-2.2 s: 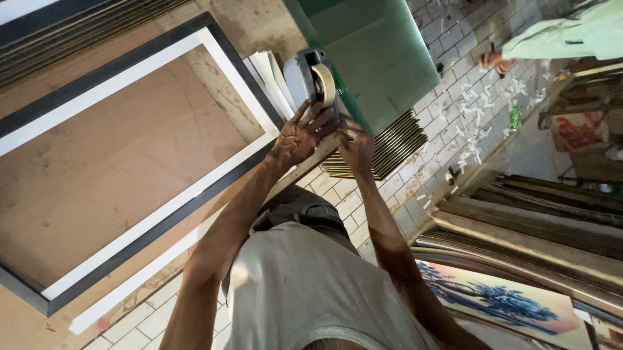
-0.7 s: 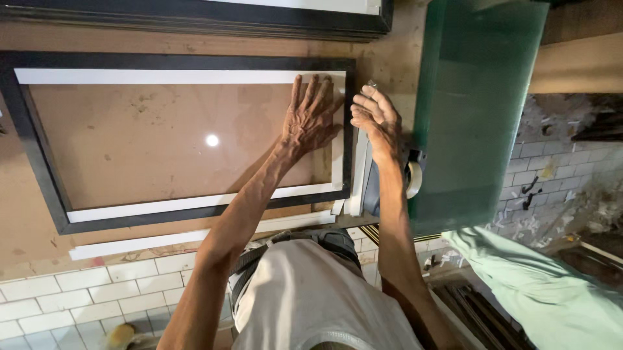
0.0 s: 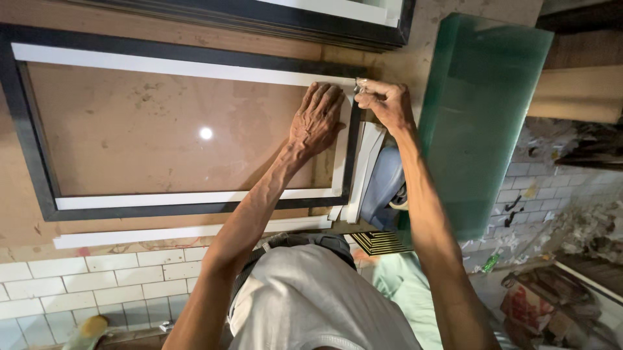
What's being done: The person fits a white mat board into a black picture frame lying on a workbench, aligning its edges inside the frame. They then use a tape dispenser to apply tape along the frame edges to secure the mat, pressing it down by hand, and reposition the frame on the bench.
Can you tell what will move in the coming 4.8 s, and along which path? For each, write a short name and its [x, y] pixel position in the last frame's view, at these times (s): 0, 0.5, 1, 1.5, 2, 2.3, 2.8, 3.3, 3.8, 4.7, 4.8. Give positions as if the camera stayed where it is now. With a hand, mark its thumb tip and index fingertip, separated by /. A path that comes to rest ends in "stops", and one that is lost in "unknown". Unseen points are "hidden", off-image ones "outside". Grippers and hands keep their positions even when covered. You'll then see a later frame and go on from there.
piece of clear tape: [357, 89] [352, 94] [357, 82] [348, 81] [345, 80] [344, 78] [342, 73] hidden hidden hidden hidden
left hand: [344, 127]/[344, 92] [344, 127]/[340, 90] [345, 127]/[341, 88] [344, 127]/[341, 90] [345, 127]/[341, 89] [346, 126]/[342, 84] [345, 122]/[343, 78] [341, 123]/[344, 72] [336, 123]/[340, 60] [312, 137]/[294, 95] [262, 153]/[237, 128]
right hand: [356, 94]/[357, 79] [350, 93]/[355, 68] [359, 81]/[357, 75] [348, 76]/[347, 71] [348, 77]/[349, 71] [347, 79]/[345, 69] [367, 89]/[386, 56] [381, 129]/[389, 114] [383, 133]/[390, 117] [331, 150]/[333, 134] [318, 158]/[317, 141]

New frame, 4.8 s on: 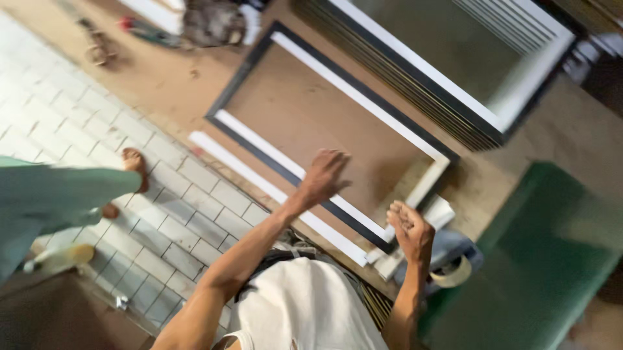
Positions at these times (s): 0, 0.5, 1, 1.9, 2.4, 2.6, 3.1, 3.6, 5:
short white mat strip: hidden hidden hidden hidden hidden hidden [423, 247] [423, 247] [412, 220]
left hand: [353, 184]/[350, 155] [273, 180]/[277, 173] [178, 211]/[176, 208] [196, 247]/[190, 245] [244, 204]/[243, 200] [243, 177]/[249, 172] [235, 148]/[230, 132] [229, 145]/[228, 130] [304, 203]/[315, 186]
right hand: [391, 213]/[397, 202] [338, 202]/[345, 188] [125, 93]/[139, 6] [124, 109]/outside [344, 225]/[364, 195] [355, 259]/[366, 243] [318, 273]/[339, 265] [388, 275]/[403, 284] [378, 254]/[372, 255]

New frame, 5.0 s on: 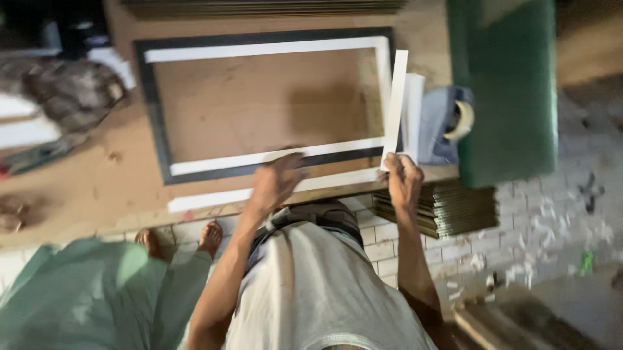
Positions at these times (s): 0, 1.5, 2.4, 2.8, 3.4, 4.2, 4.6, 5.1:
short white mat strip: [395, 109] [162, 108] [154, 119] [154, 113] [155, 113] [149, 111] [150, 105] [162, 106]
left hand: [306, 172]/[302, 153] [196, 159]/[183, 142] [187, 178]/[177, 165] [191, 181]/[183, 165] [192, 179]/[185, 163] [111, 131]/[19, 113] [176, 93]/[162, 72] [178, 101]/[174, 95]
right hand: [389, 158]/[385, 163] [159, 96]/[151, 50] [147, 102]/[136, 53] [160, 104]/[138, 46] [158, 104]/[145, 57] [161, 95]/[152, 56] [159, 71]/[136, 49] [207, 101]/[198, 77]

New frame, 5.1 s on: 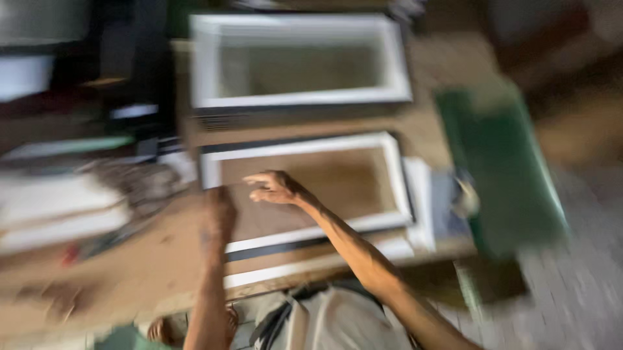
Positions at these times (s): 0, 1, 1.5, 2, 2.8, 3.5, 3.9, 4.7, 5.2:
piece of clear tape: hidden hidden hidden [459, 245] [419, 241] [261, 183] [261, 180] [255, 155] [241, 157]
left hand: [226, 195]/[223, 190] [227, 198]/[222, 197] [229, 198]/[224, 196] [227, 200]/[223, 196] [228, 198]/[227, 194] [250, 190]/[251, 183] [257, 186]/[261, 191] [239, 184]/[224, 171] [235, 173]/[224, 160]
right hand: [254, 196]/[248, 178] [462, 239]/[457, 237] [462, 238]/[458, 237] [460, 252]/[460, 248] [416, 250]/[416, 242] [277, 201]/[262, 183] [281, 189]/[264, 168] [258, 160]/[255, 153] [248, 168]/[235, 147]

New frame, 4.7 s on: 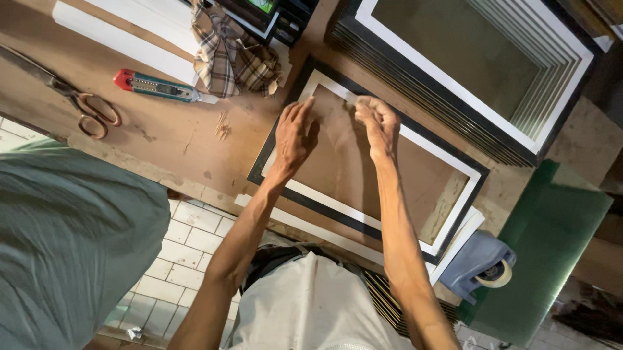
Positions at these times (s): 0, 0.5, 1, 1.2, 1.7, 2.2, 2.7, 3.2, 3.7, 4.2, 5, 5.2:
piece of clear tape: [354, 101] [339, 92] [337, 86] [333, 82] [327, 71] [326, 74] hidden hidden hidden hidden hidden hidden
left hand: [318, 120]/[313, 96] [321, 104]/[319, 82] [327, 105]/[319, 78] [327, 106]/[318, 78] [329, 104]/[318, 78] [332, 98]/[318, 67] [333, 87]/[321, 63] [334, 95]/[320, 62] [340, 85]/[326, 55] [342, 82]/[316, 47] [256, 166]/[262, 158] [243, 164]/[244, 162]
right hand: [354, 109]/[355, 99] [338, 110]/[341, 78] [337, 103]/[335, 71] [331, 91]/[323, 66] [327, 77]/[319, 59] [329, 77]/[319, 61] [340, 74]/[338, 37] [353, 110]/[356, 88] [355, 118]/[357, 99] [389, 146]/[393, 131] [420, 236]/[426, 223] [438, 256]/[445, 245]

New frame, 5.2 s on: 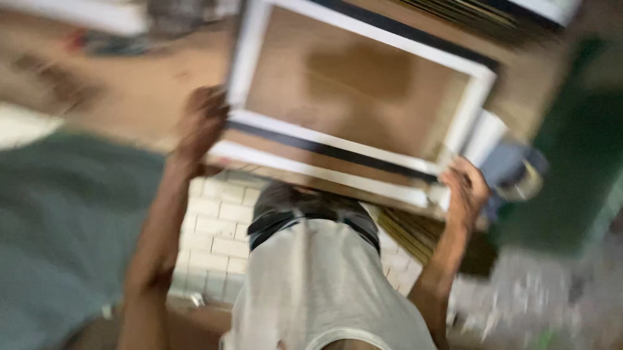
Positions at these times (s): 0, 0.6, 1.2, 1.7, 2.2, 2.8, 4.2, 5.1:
short white mat strip: [247, 53] [237, 57] [237, 52] [232, 57] [241, 49] [268, 62] [237, 34] [269, 51]
piece of clear tape: hidden hidden hidden [485, 223] [446, 228] [280, 150] hidden [277, 155]
left hand: [222, 112]/[223, 109] [205, 117]/[210, 111] [211, 116]/[211, 109] [204, 118]/[208, 111] [215, 118]/[218, 113] [247, 107]/[256, 108] [171, 95]/[201, 79] [249, 112]/[257, 103]
right hand: [452, 175]/[460, 161] [492, 225]/[489, 218] [493, 228]/[494, 223] [472, 226]/[476, 223] [443, 229]/[448, 225] [285, 156]/[285, 146] [130, 52]/outside [274, 160]/[292, 143]

